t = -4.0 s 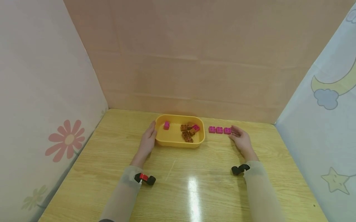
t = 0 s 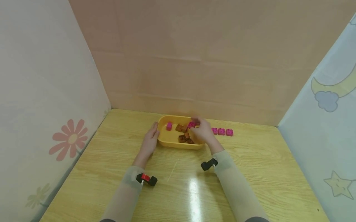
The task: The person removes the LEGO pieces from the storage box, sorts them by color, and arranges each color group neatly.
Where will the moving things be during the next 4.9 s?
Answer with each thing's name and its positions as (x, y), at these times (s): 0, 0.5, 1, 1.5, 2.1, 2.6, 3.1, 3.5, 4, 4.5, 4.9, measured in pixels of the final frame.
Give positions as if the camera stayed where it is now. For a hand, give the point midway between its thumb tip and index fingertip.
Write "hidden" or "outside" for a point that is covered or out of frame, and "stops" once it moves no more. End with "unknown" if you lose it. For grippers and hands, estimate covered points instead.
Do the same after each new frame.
pink LEGO brick: (191, 125) (197, 123) (208, 123) (222, 126) (240, 129) (242, 132) (240, 133) stops
right hand: (193, 124) (200, 121) (210, 124) (224, 126) (243, 129) (245, 132) (242, 132) stops

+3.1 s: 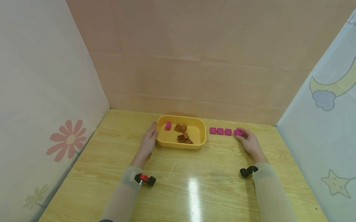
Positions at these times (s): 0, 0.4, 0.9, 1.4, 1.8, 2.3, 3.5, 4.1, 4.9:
right hand: (241, 132) (240, 132) (239, 132) (239, 132) (240, 132) (241, 132) (215, 121) (183, 123) (178, 124)

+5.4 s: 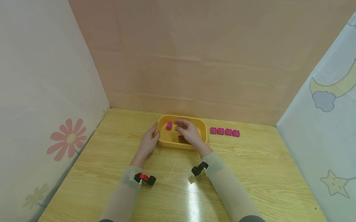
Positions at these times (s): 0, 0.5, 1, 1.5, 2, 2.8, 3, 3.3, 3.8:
pink LEGO brick: (169, 126) (169, 126) (169, 126) (169, 125) (168, 125) (169, 125) (168, 125) (168, 125) (176, 121)
right hand: (177, 125) (174, 124) (174, 124) (172, 126) (170, 126) (169, 127) (169, 127) (169, 126) (178, 121)

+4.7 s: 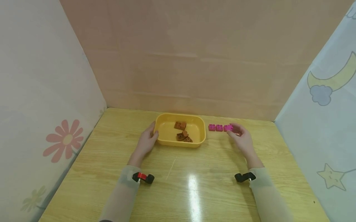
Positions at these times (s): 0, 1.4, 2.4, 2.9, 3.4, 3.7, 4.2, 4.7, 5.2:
pink LEGO brick: (230, 128) (244, 131) stops
right hand: (233, 127) (249, 130) (249, 129) (251, 128) (254, 125) (248, 125) (217, 121) (193, 122) (188, 122)

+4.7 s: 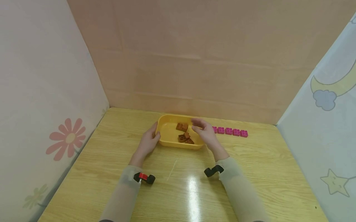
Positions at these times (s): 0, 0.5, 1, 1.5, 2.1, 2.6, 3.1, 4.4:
brown LEGO brick: (185, 127) (185, 127) (185, 127) (186, 126) (186, 125) (188, 122) (199, 123) (215, 141)
right hand: (195, 124) (190, 123) (187, 125) (187, 126) (187, 126) (189, 121) (201, 122) (217, 141)

